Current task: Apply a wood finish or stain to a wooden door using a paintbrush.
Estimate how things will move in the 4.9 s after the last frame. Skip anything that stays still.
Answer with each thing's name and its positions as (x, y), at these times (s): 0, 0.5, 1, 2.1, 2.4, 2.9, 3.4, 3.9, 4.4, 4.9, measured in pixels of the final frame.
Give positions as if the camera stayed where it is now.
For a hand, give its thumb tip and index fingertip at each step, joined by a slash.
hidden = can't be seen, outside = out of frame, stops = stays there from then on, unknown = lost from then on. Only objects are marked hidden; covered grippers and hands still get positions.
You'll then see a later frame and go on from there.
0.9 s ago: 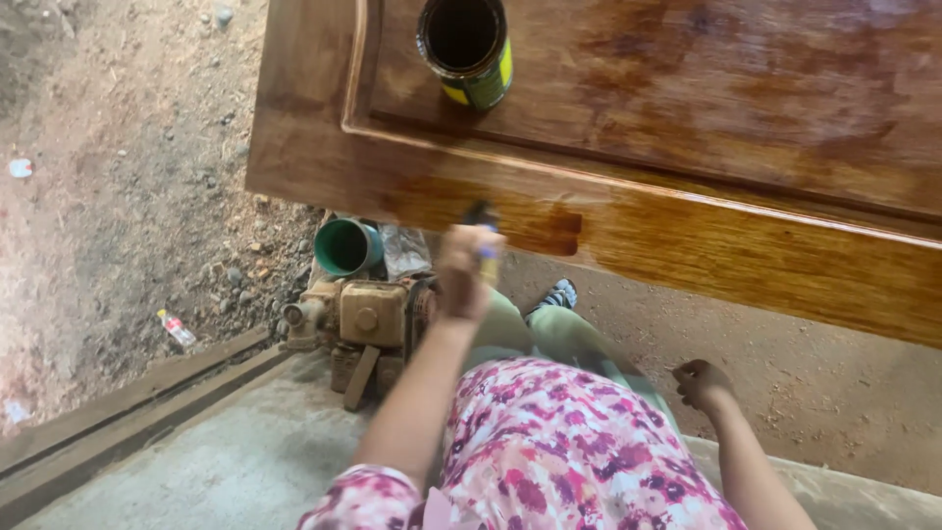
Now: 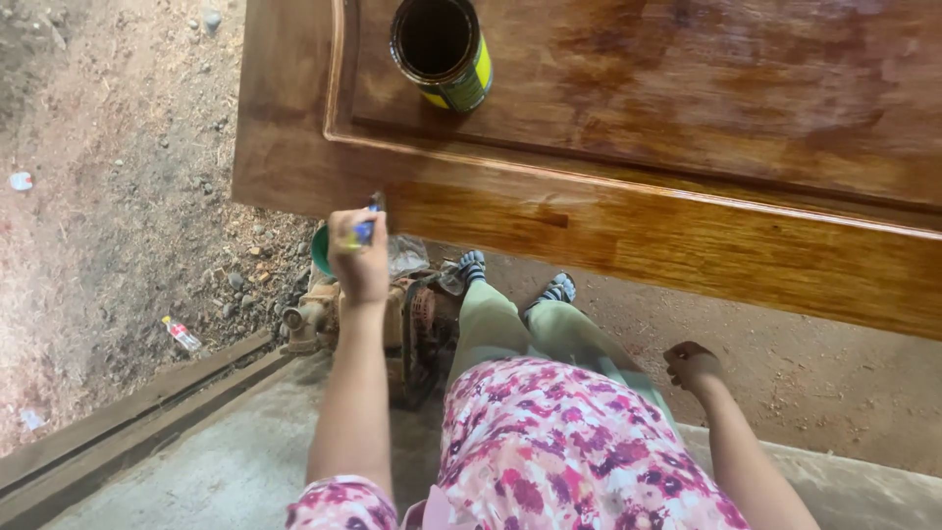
paintbrush with blue and yellow handle: (367, 225) (587, 204) (401, 205) (583, 250) (405, 213) (614, 207) (456, 172) (541, 158) (566, 128) (430, 135)
left hand: (391, 215)/(384, 217) (603, 202)/(594, 201) (429, 166)/(421, 173) (586, 241)/(576, 240) (424, 203)/(415, 210) (621, 201)/(619, 203) (485, 167)/(477, 171) (555, 154)/(546, 154) (577, 145)/(571, 131) (435, 147)/(433, 136)
right hand: (665, 353)/(668, 355) (656, 358)/(659, 361) (661, 369)/(665, 372) (653, 358)/(655, 360) (653, 353)/(656, 356) (649, 364)/(649, 367) (656, 373)/(657, 375) (651, 368)/(653, 370) (644, 370)/(647, 373) (636, 360)/(639, 364)

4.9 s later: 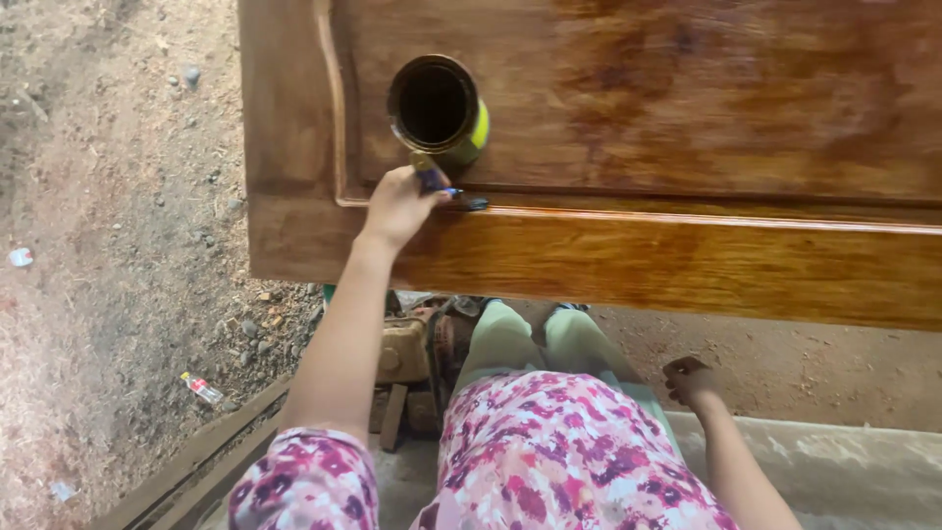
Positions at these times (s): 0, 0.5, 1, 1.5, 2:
paintbrush with blue and yellow handle: (442, 185) (384, 199) (633, 234) (559, 215) (379, 199)
left hand: (448, 196)/(444, 186) (382, 194)/(384, 193) (638, 239)/(650, 236) (559, 219)/(560, 212) (376, 203)/(370, 195)
right hand: (664, 366)/(667, 369) (639, 360)/(643, 362) (661, 397)/(664, 398) (666, 393)/(670, 392) (652, 362)/(655, 364)

